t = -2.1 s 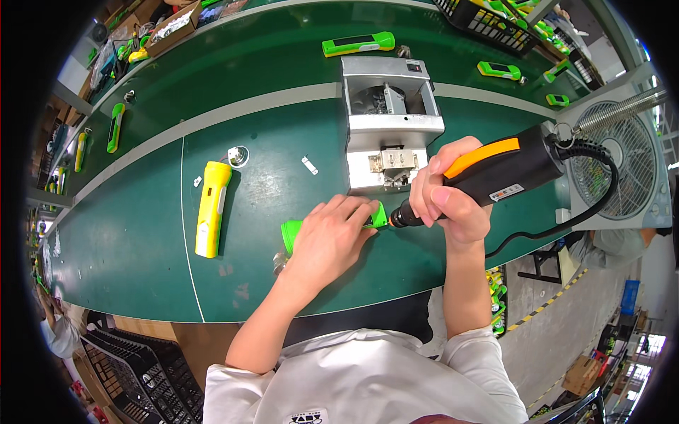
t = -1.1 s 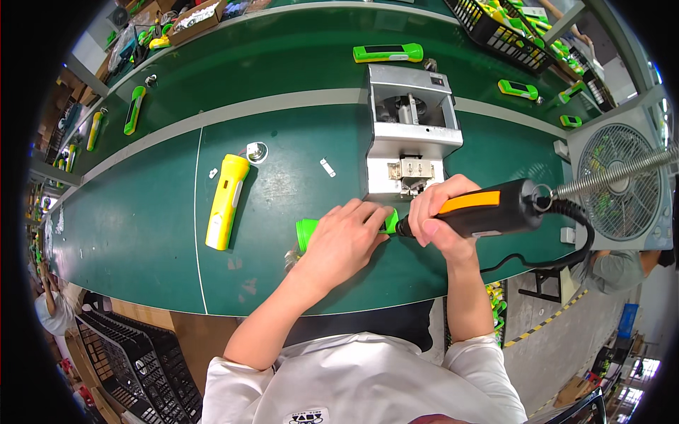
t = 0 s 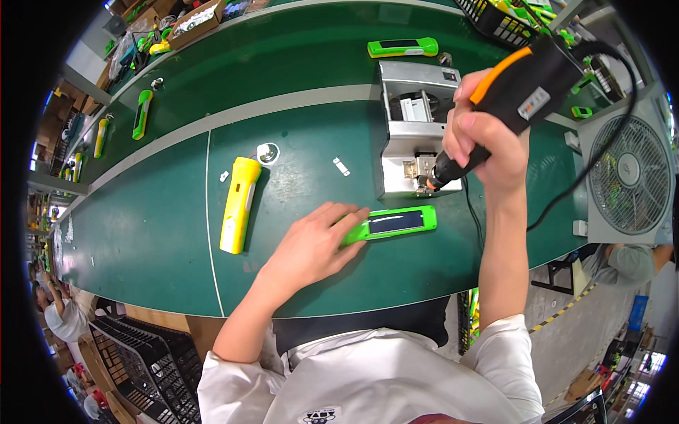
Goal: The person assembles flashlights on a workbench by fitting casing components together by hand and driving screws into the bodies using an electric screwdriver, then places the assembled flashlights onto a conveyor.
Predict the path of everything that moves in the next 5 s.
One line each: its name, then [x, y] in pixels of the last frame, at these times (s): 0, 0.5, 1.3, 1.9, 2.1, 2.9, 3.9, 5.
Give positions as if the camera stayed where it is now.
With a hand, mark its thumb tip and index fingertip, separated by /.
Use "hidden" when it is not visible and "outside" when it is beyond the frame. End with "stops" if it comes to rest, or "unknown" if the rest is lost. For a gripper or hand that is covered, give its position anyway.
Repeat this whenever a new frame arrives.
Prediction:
black and orange electric screwdriver: [504, 106] [504, 189] [471, 216] [468, 242] [466, 240] [531, 199] [484, 168] [463, 199]
green and yellow solar flashlight: [382, 224] [395, 222] [392, 224] [386, 226] [388, 227] [396, 221] [397, 221] [388, 223]
left hand: [361, 243]/[366, 214] [379, 240]/[388, 213] [377, 240]/[387, 212] [380, 242]/[390, 214] [382, 242]/[387, 214] [381, 239]/[387, 211] [385, 237]/[372, 210] [387, 239]/[375, 211]
right hand: [466, 114]/[459, 86] [471, 198]/[471, 161] [414, 221]/[431, 198] [411, 244]/[424, 233] [394, 242]/[413, 229] [513, 190]/[532, 162] [456, 181]/[456, 140] [406, 213]/[412, 193]

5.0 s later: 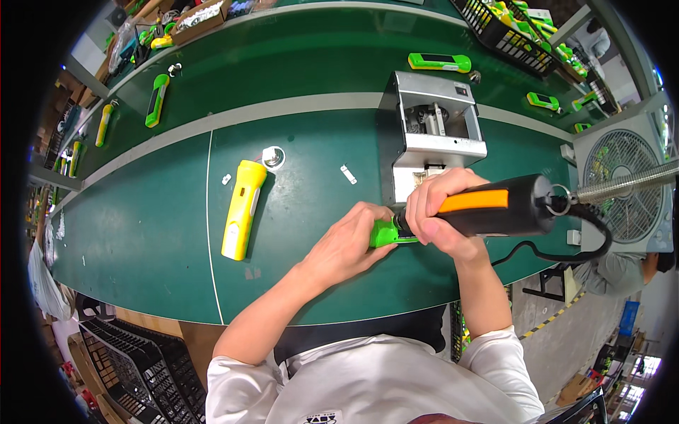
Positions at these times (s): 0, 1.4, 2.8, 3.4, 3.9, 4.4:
black and orange electric screwdriver: [477, 210] [550, 256] [556, 247] [542, 228] [524, 230] [544, 216]
green and yellow solar flashlight: [397, 231] [310, 231] [336, 52] [359, 52] stops
green and yellow solar flashlight: [157, 101] [157, 101] [157, 101] [133, 71] [186, 124] [348, 257]
left hand: [393, 247]/[383, 219] [259, 253]/[260, 224] [310, 71]/[315, 48] [164, 99]/[159, 82] [182, 158]/[174, 130] [297, 264]/[309, 234]
right hand: [422, 223]/[429, 203] [525, 251]/[532, 234] [532, 242]/[540, 228] [512, 209]/[521, 198] [497, 264]/[511, 247] [526, 250]/[535, 228]

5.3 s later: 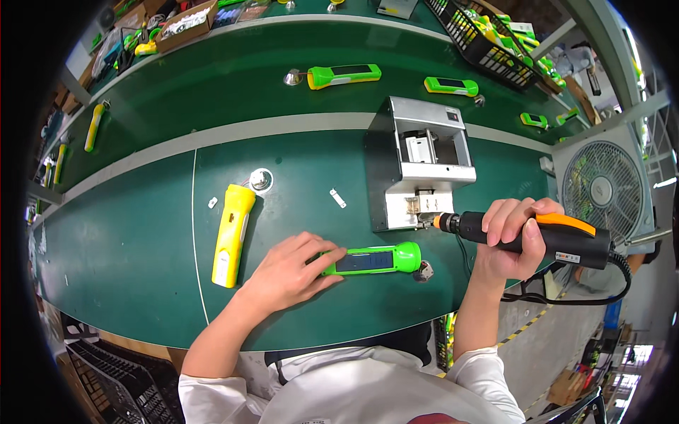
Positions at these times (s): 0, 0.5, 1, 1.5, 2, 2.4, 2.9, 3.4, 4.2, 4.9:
black and orange electric screwdriver: [530, 235] [521, 171] [509, 158] [471, 212] [440, 217] [426, 223] [382, 228] [314, 215] [567, 237] [519, 170]
green and yellow solar flashlight: [369, 260] [369, 259] [386, 254] [385, 256] [375, 256] [370, 255] [397, 257] [370, 232] [379, 249] [390, 252]
left hand: [335, 278]/[340, 253] [337, 278]/[341, 251] [355, 277]/[355, 247] [353, 277]/[352, 228] [354, 279]/[349, 223] [351, 275]/[347, 219] [350, 275]/[344, 233] [329, 265]/[323, 243] [342, 270]/[349, 247] [347, 275]/[357, 252]
right hand: [529, 227]/[539, 204] [503, 164]/[498, 141] [492, 154]/[482, 133] [423, 219]/[433, 188] [404, 224]/[407, 195] [372, 231]/[385, 209] [336, 253]/[342, 236] [306, 253]/[310, 211] [544, 220]/[546, 200] [474, 177]/[473, 153]

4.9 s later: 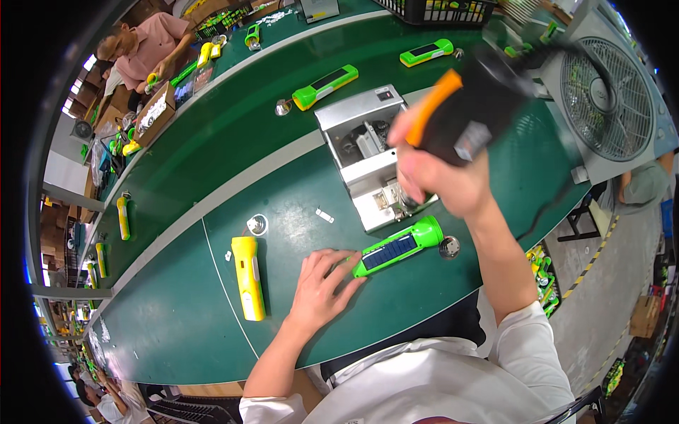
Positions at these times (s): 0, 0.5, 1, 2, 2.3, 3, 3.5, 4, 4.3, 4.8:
black and orange electric screwdriver: [456, 122] [417, 220] [400, 237] [404, 250] [400, 249] [504, 180] [472, 130] [456, 152] [444, 170] [443, 186]
green and yellow solar flashlight: [396, 247] [392, 243] [388, 243] [388, 247] [385, 251] [365, 259] [369, 256] [381, 256] stops
left hand: [360, 281]/[358, 258] [370, 271]/[362, 247] [370, 270]/[365, 246] [368, 271]/[363, 247] [368, 271]/[362, 250] [334, 293]/[333, 267] [375, 274]/[367, 242] [386, 275]/[381, 242] stops
right hand: [401, 156]/[397, 130] [370, 250]/[371, 204] [359, 257]/[365, 228] [357, 279]/[355, 263] [353, 282]/[347, 267] [487, 173]/[491, 139] [418, 156]/[412, 128] [415, 183]/[405, 152] [408, 200]/[399, 171] [391, 221]/[388, 198]

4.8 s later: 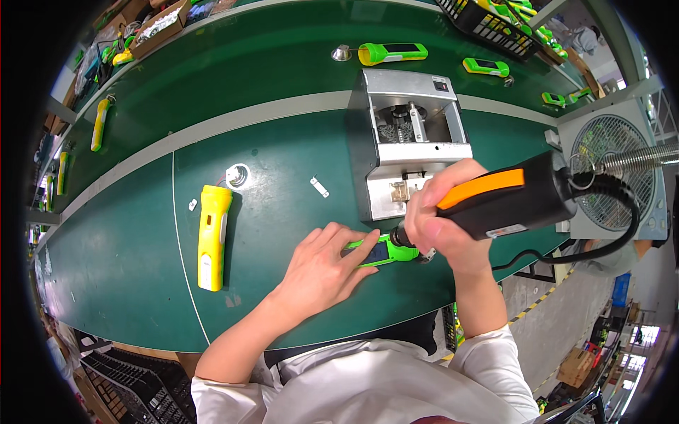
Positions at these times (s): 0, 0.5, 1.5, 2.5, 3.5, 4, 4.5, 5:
black and orange electric screwdriver: [490, 205] [459, 199] [554, 222] [529, 189] [486, 254] [460, 239] [550, 266] [547, 247]
green and yellow solar flashlight: [376, 251] [373, 246] [360, 248] [370, 241] [373, 242] [371, 239] [357, 240] [317, 266]
left hand: [372, 271]/[377, 236] [369, 266]/[372, 233] [361, 267]/[362, 237] [367, 260]/[371, 239] [368, 260]/[374, 239] [370, 260]/[373, 238] [334, 268]/[336, 233] [289, 301]/[275, 268]
right hand: [422, 222]/[425, 196] [400, 229]/[409, 204] [528, 216]/[543, 185] [496, 203]/[490, 163] [410, 265]/[429, 247] [401, 263]/[414, 245] [516, 280]/[521, 248] [526, 257]/[529, 233]

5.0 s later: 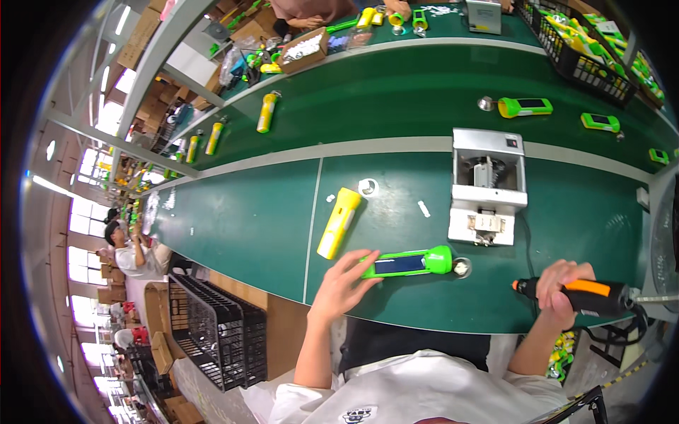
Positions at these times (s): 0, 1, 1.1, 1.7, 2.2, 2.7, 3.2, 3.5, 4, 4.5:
black and orange electric screwdriver: [578, 295] [576, 304] [574, 303] [577, 269] [558, 258] [548, 195] [548, 219] [547, 196] [535, 187] [479, 244]
green and yellow solar flashlight: [406, 263] [411, 104] stops
green and yellow solar flashlight: [266, 112] [266, 112] [270, 110] [357, 278] [453, 275] [459, 269] [463, 272] stops
left hand: [378, 281]/[377, 254] [278, 115]/[263, 105] [272, 123]/[261, 113] [330, 297]/[344, 270] [433, 275]/[441, 258] [422, 279]/[432, 256] [427, 282]/[439, 259] [428, 281]/[440, 258] [432, 283]/[440, 258] [436, 284]/[445, 243]
right hand: [556, 297]/[567, 278] [572, 303]/[586, 291] [570, 309]/[588, 295] [577, 262]/[578, 232] [541, 238]/[552, 213] [527, 183]/[520, 160] [520, 207]/[521, 181] [521, 185]/[516, 162] [524, 177]/[512, 157] [462, 247]/[473, 218]

